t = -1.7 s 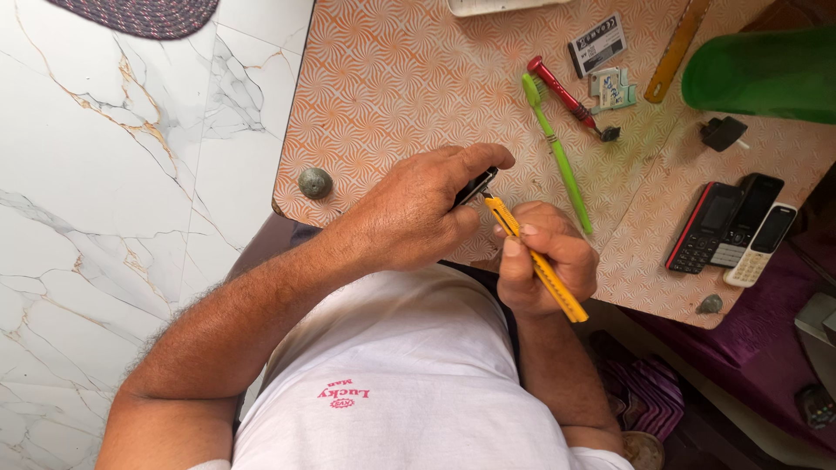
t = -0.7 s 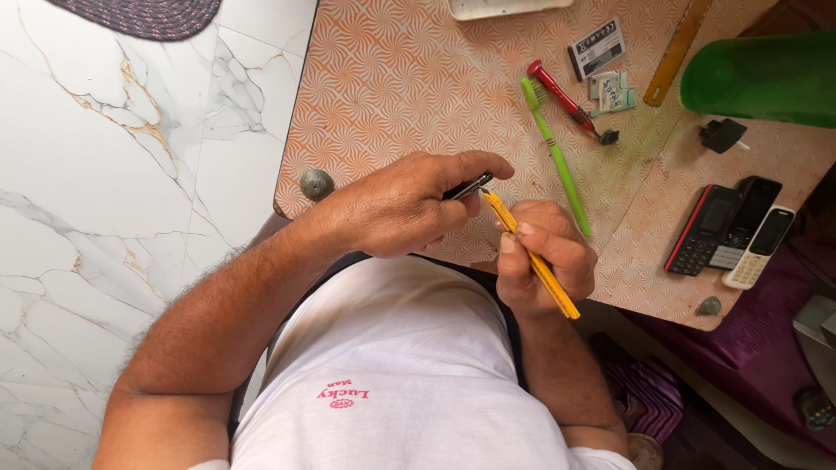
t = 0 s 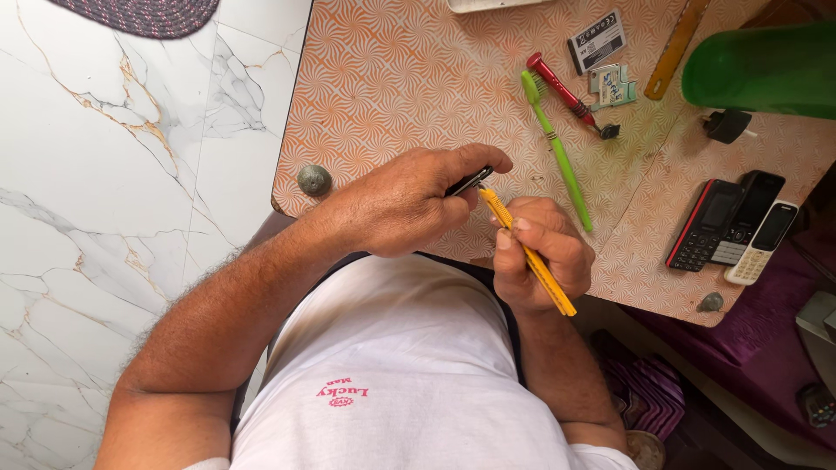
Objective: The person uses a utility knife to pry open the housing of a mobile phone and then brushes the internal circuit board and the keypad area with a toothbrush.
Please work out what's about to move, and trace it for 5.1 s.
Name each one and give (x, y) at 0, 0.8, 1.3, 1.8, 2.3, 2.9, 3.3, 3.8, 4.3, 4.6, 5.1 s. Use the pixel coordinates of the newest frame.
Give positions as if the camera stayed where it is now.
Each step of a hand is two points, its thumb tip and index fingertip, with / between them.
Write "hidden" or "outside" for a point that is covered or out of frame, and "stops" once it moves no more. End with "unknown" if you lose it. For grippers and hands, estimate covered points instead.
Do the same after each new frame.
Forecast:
right hand: (506, 229)/(524, 226) (509, 239)/(527, 230) (511, 229)/(532, 225) (513, 232)/(531, 226) (514, 230)/(537, 224) (512, 231)/(535, 226) (513, 227)/(536, 225) (512, 230)/(535, 224) (514, 225)/(536, 219) (520, 228)/(542, 224) (512, 231)/(535, 226)

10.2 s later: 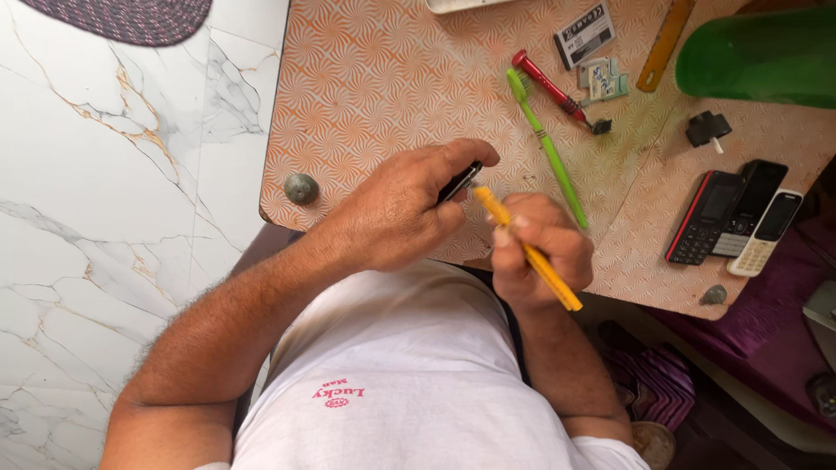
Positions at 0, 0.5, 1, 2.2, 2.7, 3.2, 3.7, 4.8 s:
yellow utility knife: (528, 248) (530, 250) (530, 246) (539, 243) (533, 241) (531, 239) (535, 232) (529, 241)

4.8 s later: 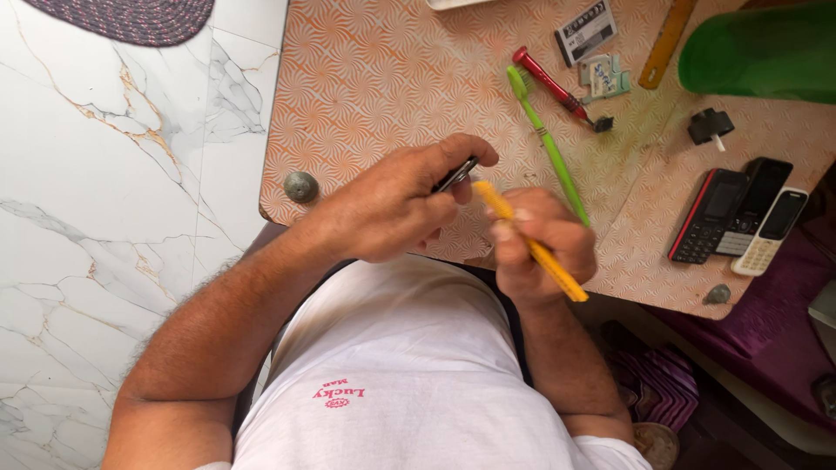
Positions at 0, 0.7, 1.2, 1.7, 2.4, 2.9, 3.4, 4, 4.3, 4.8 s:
yellow utility knife: (530, 242) (549, 254) (543, 259) (540, 235) (531, 238) (543, 229) (568, 239) (576, 238) (567, 241) (522, 253)
green phone circuit board: (434, 196) (430, 218) (448, 204) (452, 203) (455, 203) (444, 211) (429, 218) (424, 201) (425, 200) (437, 231)
left hand: (438, 208)/(481, 162) (448, 222)/(507, 185) (457, 212)/(480, 152) (464, 215)/(482, 170) (460, 215)/(483, 173) (454, 225)/(503, 175) (431, 213)/(508, 177) (383, 96)/(502, 154) (425, 128)/(502, 147) (442, 227)/(502, 190)
right hand: (506, 223)/(532, 223) (529, 239)/(552, 230) (522, 244)/(544, 235) (507, 216)/(534, 213) (499, 221)/(524, 217) (516, 207)/(538, 204) (550, 227)/(571, 216) (566, 229)/(585, 213) (555, 230)/(575, 215) (497, 229)/(521, 227)

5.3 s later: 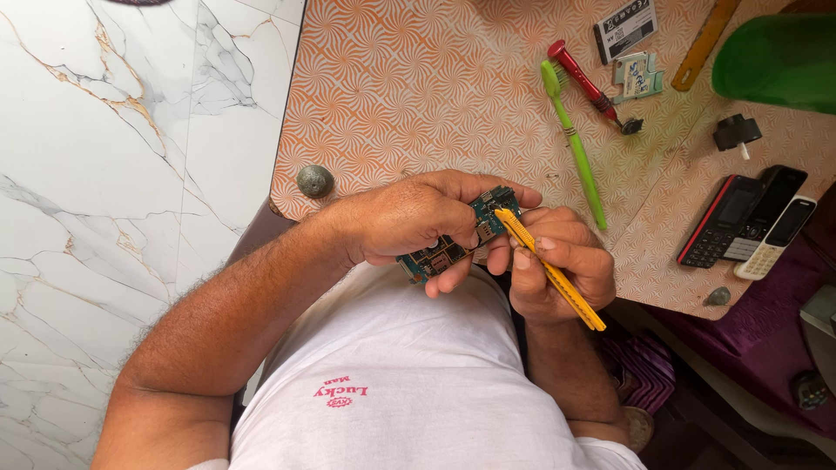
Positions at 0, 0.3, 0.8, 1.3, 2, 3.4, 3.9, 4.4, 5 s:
left hand: (462, 240)/(529, 203) (470, 237)/(523, 221) (474, 235)/(527, 208) (470, 248)/(532, 188) stops
right hand: (521, 256)/(546, 245) (519, 247)/(543, 243) (523, 240)/(544, 238) (527, 254)/(545, 240) (517, 241)/(537, 237) (523, 232)/(541, 230) stops

